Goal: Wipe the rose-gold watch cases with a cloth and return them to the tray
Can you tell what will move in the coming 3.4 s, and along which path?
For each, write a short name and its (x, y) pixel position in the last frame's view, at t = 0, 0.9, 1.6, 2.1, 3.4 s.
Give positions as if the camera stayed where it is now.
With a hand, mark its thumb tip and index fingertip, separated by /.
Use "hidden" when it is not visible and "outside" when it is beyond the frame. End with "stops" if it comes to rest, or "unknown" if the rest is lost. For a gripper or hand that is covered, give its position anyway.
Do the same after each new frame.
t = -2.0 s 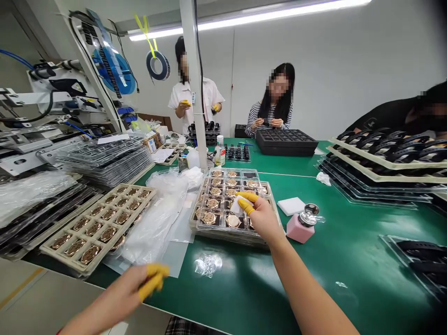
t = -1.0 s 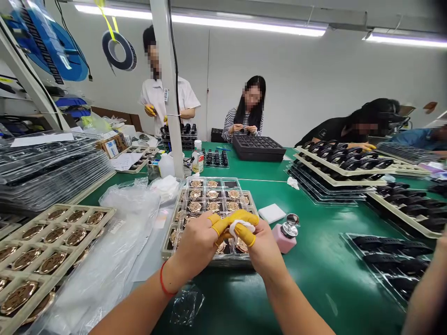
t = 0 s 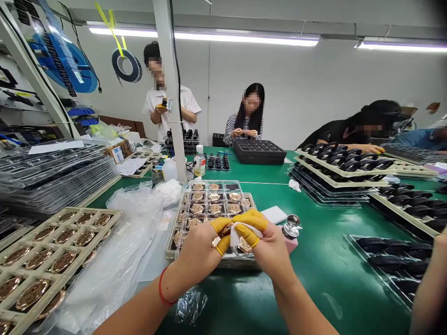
white wiping cloth: (242, 234) (245, 236) (230, 229) (230, 232) (294, 203)
rose-gold watch case: (226, 231) (228, 228) (223, 217) (225, 220) (232, 186)
left hand: (229, 235)/(236, 225) (233, 238)/(232, 237) (223, 223)/(222, 216) (223, 215)/(222, 215) (235, 176)/(233, 176)
right hand: (235, 227)/(230, 223) (236, 227)/(229, 223) (225, 229)/(229, 219) (221, 232)/(226, 226) (302, 198)/(294, 199)

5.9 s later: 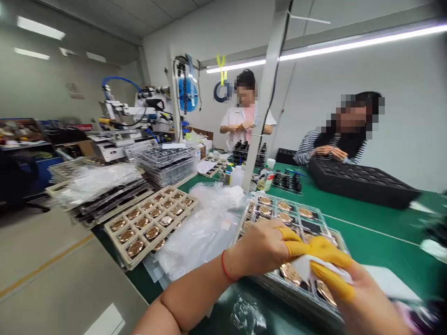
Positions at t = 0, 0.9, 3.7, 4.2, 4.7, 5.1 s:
white wiping cloth: hidden (340, 250) hidden (331, 292) (338, 278) (343, 283)
rose-gold watch case: (302, 251) (303, 241) (314, 255) (310, 260) (306, 244) (306, 246)
left hand: (301, 253)/(302, 250) (308, 247)/(310, 244) (303, 264)/(301, 254) (313, 258)/(315, 254) (296, 244)/(301, 240) (295, 243)/(307, 245)

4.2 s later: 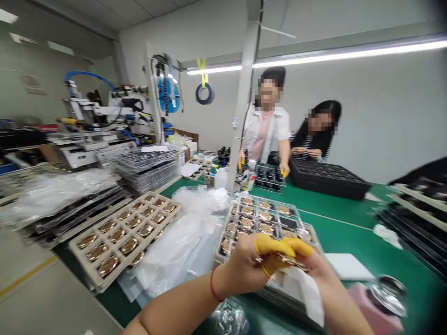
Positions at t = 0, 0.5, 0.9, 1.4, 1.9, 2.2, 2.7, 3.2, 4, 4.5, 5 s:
white wiping cloth: (306, 290) (312, 276) (315, 280) (330, 306) (302, 274) (298, 283) (430, 277) (409, 281) (317, 245) (322, 243) (313, 247)
rose-gold watch case: (288, 260) (284, 244) (283, 246) (283, 268) (282, 242) (280, 245) (287, 211) (288, 215) (291, 221) stops
rose-gold watch case: (290, 236) (290, 236) (290, 236) (290, 236) (290, 236) (290, 236) (290, 236) (293, 237) (305, 250) (275, 232) (290, 237)
left hand: (290, 259)/(292, 253) (274, 245)/(279, 240) (274, 244)/(285, 245) (283, 263)/(288, 263) (292, 250)/(287, 250) (282, 249)/(279, 267) (288, 212)/(287, 208) (300, 235)/(294, 232) (335, 261)/(319, 256) (297, 245)/(286, 239) (292, 248)/(287, 237)
right hand: (279, 261)/(277, 246) (291, 254)/(285, 241) (285, 257)/(284, 249) (299, 279)/(301, 272) (284, 249)/(282, 241) (276, 260)/(282, 248) (401, 256)/(391, 248) (389, 261)/(367, 245) (319, 246)/(307, 236) (321, 238)/(314, 230) (306, 241)/(302, 229)

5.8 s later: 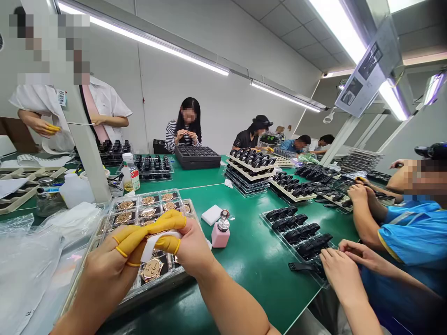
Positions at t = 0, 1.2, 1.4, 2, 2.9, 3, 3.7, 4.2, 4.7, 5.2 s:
white wiping cloth: (155, 242) (148, 239) (157, 227) (152, 247) (154, 269) (160, 251) (149, 295) (140, 302) (151, 227) (149, 241)
rose-gold watch case: (149, 238) (159, 228) (157, 234) (158, 233) (147, 243) (150, 241) (154, 259) (146, 268) (151, 237) (146, 234)
left hand: (146, 245)/(152, 239) (159, 241)/(165, 232) (157, 238)/(158, 241) (149, 240)/(158, 229) (133, 249)/(150, 240) (139, 251)/(152, 240) (137, 265)/(155, 260) (130, 271)/(145, 264) (149, 235)/(155, 230) (144, 237)/(154, 237)
right hand: (147, 246)/(150, 231) (154, 234)/(153, 219) (164, 227)/(152, 227) (150, 241)/(154, 236) (151, 254)/(150, 249) (142, 261)/(144, 253) (156, 275)/(168, 273) (151, 281)/(153, 273) (157, 230)/(149, 222) (157, 238)/(149, 236)

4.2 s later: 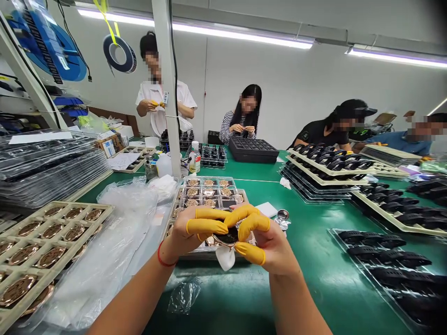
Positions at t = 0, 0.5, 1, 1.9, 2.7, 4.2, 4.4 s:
white wiping cloth: (226, 257) (225, 204) (226, 215) (232, 207) (240, 198) (242, 222) (251, 225)
rose-gold watch case: (226, 234) (224, 212) (221, 208) (231, 218) (225, 206) (224, 224) (227, 227)
left hand: (217, 231)/(227, 231) (228, 210)/(226, 207) (223, 211)/(226, 213) (237, 218)/(237, 214) (228, 207)/(222, 207) (219, 220)/(232, 218) (220, 224)/(234, 218)
right hand: (232, 246)/(235, 241) (230, 208)/(223, 200) (231, 214)/(228, 211) (242, 207)/(234, 205) (230, 205)/(227, 202) (222, 225)/(224, 221) (235, 227)/(234, 223)

